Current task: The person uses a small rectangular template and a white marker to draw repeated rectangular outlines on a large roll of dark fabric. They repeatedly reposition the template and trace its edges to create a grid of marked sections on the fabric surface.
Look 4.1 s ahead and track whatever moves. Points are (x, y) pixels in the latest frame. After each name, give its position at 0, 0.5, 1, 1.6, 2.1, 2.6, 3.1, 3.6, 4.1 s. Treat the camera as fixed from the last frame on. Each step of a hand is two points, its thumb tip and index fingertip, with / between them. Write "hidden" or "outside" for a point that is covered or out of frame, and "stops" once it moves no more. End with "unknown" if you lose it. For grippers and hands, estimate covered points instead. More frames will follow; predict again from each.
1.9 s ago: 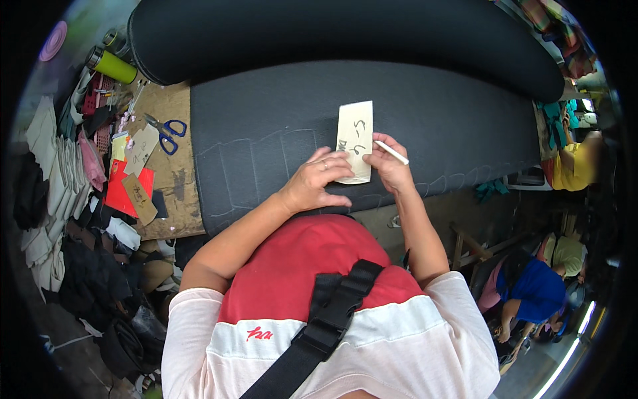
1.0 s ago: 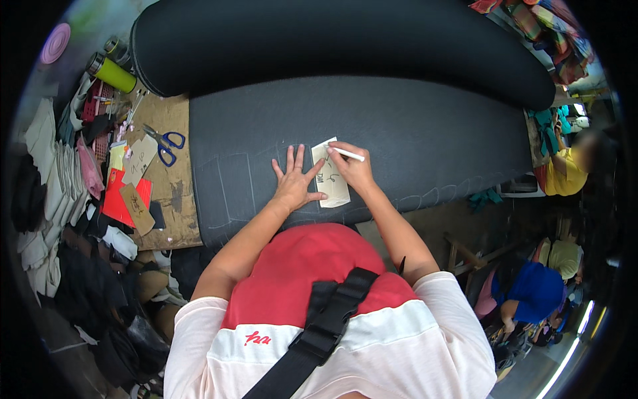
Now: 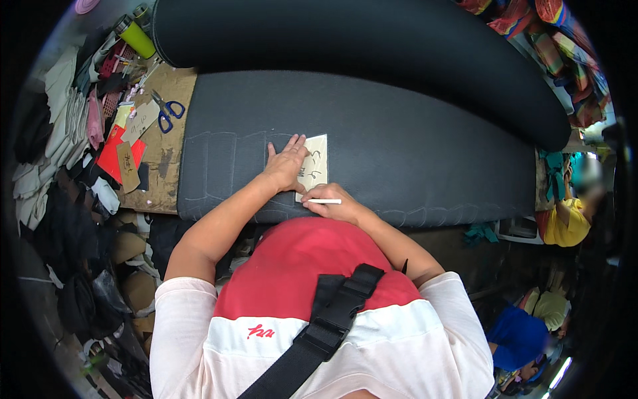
white marker pen: (324, 201) (318, 206) (383, 158) (366, 164) (367, 151) (346, 196) (379, 202) (405, 180) (390, 149)
cream and brown template marked 5-6: (313, 168) (312, 168) (349, 167) (341, 171) (340, 171) (339, 169) (340, 171) (374, 166) (370, 173)
left hand: (301, 192)/(305, 153) (299, 193)/(309, 148) (330, 172)/(337, 170) (328, 194)/(331, 158) (328, 193)/(330, 159) (328, 193)/(330, 160) (328, 181)/(330, 155) (369, 206)/(375, 179) (354, 201)/(364, 170)
right hand: (308, 203)/(306, 200) (306, 211)/(305, 207) (374, 148)/(361, 145) (359, 156)/(359, 147) (359, 144)/(358, 143) (347, 202)/(350, 200) (366, 197)/(368, 195) (386, 176)/(394, 163) (373, 144)/(373, 140)

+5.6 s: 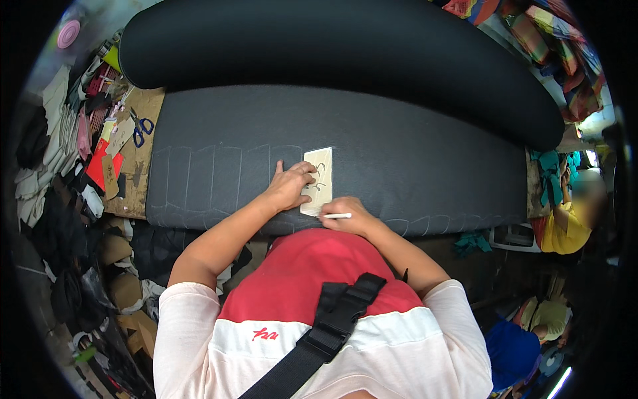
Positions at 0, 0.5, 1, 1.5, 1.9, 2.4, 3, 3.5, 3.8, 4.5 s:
white marker pen: (336, 215) (343, 217) (398, 189) (399, 189) (392, 176) (363, 172) (375, 152) (361, 213) (397, 205) (395, 194)
cream and brown template marked 5-6: (317, 182) (318, 182) (202, 153) (227, 167) (342, 173) (346, 182) (346, 182) (344, 179) (347, 181) (374, 182)
left hand: (306, 202)/(313, 185) (306, 198)/(316, 176) (190, 180)/(189, 178) (211, 189)/(208, 187) (324, 203)/(335, 197) (337, 206)/(339, 173) (338, 204)/(338, 172) (337, 204)/(337, 172) (337, 183)/(342, 161) (364, 208)/(368, 174)
right hand: (323, 218)/(325, 216) (336, 219)/(336, 214) (376, 185)/(375, 186) (379, 181)/(375, 181) (378, 168)/(369, 163) (358, 168)/(367, 148) (362, 149)/(363, 148) (346, 215)/(341, 214) (383, 197)/(379, 195) (387, 188)/(390, 175)

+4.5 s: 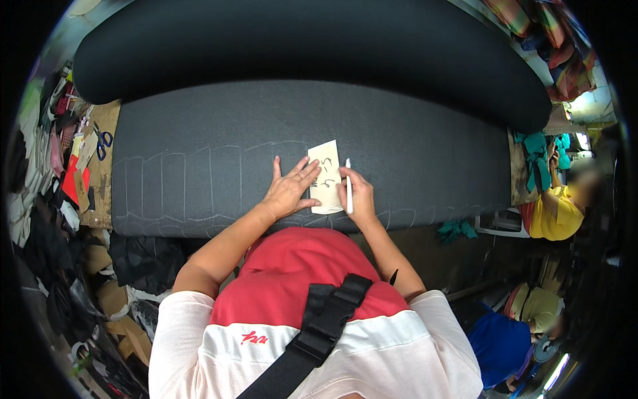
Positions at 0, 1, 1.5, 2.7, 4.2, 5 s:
white marker pen: (349, 188) (349, 218) (402, 180) (388, 167) (369, 191) (371, 187)
cream and brown template marked 5-6: (325, 177) (324, 177) (340, 174) hidden (358, 172) (360, 171)
left hand: (316, 204)/(319, 168) (311, 199)/(317, 167) (329, 158)/(337, 150) unknown
right hand: (340, 181)/(342, 168) (332, 216)/(330, 213) (383, 164)/(375, 166) (374, 156)/(376, 158) (351, 190)/(364, 170) (351, 187)/(369, 167)

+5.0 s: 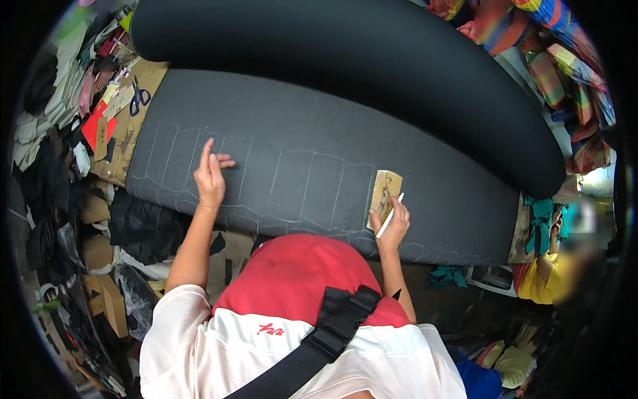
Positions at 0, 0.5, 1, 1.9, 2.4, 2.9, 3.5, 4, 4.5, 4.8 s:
white marker pen: (390, 216) (386, 218) (389, 209) (405, 209) (403, 209) (428, 222) (426, 207) (429, 171) (408, 241) (439, 234)
cream and brown template marked 5-6: (384, 199) (383, 199) (382, 199) (405, 207) stops
left hand: (212, 155)/(211, 138) (252, 164)/(252, 146) (335, 186)/(340, 167) (366, 212)/(374, 194) (392, 217)/(398, 177) (381, 215)/(388, 209) (383, 222)/(391, 189) (384, 222)/(392, 190) (385, 221)/(392, 189) (385, 215)/(395, 187)
right hand: (372, 212)/(392, 198) (369, 213)/(389, 200) (368, 209)/(402, 194) (409, 210)/(420, 203) (405, 207)/(411, 200) (423, 213)/(431, 209) (414, 200)/(417, 192) (419, 170)/(417, 170) (396, 240)/(392, 237) (430, 224)/(428, 224)

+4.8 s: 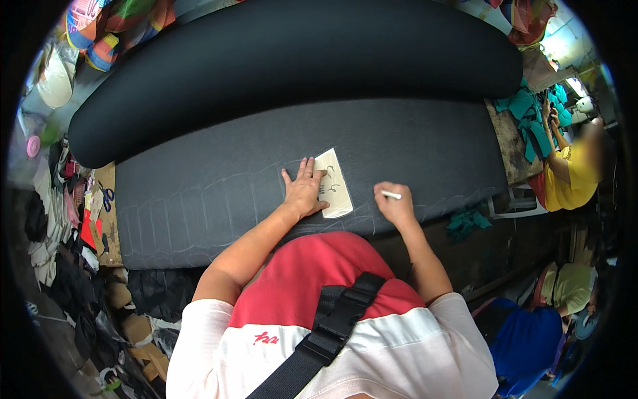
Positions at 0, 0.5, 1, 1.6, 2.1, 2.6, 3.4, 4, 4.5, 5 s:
white marker pen: (390, 195) (400, 187) (385, 156) (386, 178) (400, 211) (331, 198) (263, 196) (269, 195) stops
cream and brown template marked 5-6: (333, 184) (367, 174) (361, 179) (360, 179) (361, 179) (259, 174) (148, 219) (93, 211) (92, 222) (93, 218)
left hand: (323, 201)/(321, 170) (362, 214)/(372, 197) (356, 199)/(357, 171) (353, 198)/(354, 170) (353, 198)/(355, 170) (263, 194)/(250, 170) (142, 227)/(134, 214) (91, 223)/(90, 218) (91, 232)/(87, 240) (111, 237)/(100, 236)
right hand: (372, 189)/(373, 189) (376, 189)/(381, 170) (370, 151)/(369, 148) (374, 170)/(376, 169) (390, 207)/(391, 206) (324, 181)/(327, 168) (259, 192)/(257, 176) (266, 191)/(262, 172) unknown

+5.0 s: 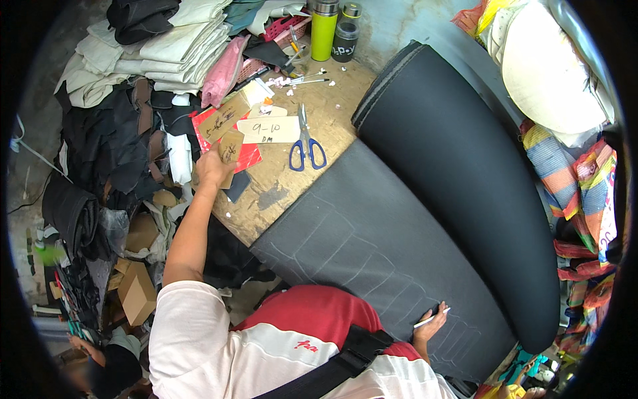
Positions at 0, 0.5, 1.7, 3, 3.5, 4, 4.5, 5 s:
white marker pen: (431, 318) (432, 317) (428, 319) (424, 309) (467, 352) (464, 359) (479, 360) (474, 354)
small rounded rectangular template: (269, 112) (269, 112) (272, 112) (345, 138) (473, 347) (465, 359) (475, 364) (468, 360)
left hand: (235, 165)/(218, 142) (234, 169)/(224, 163) (266, 121)/(254, 110) (319, 125)/(323, 125) (455, 342)/(453, 333) (437, 368)/(442, 360) (460, 371)/(458, 364) (459, 380)/(452, 365)
right hand: (430, 312)/(443, 303) (430, 312)/(444, 303) (428, 312)/(440, 305) (422, 303)/(433, 298) (461, 350)/(474, 337) (455, 362)/(467, 351) (482, 354)/(481, 347) (470, 353)/(469, 350)

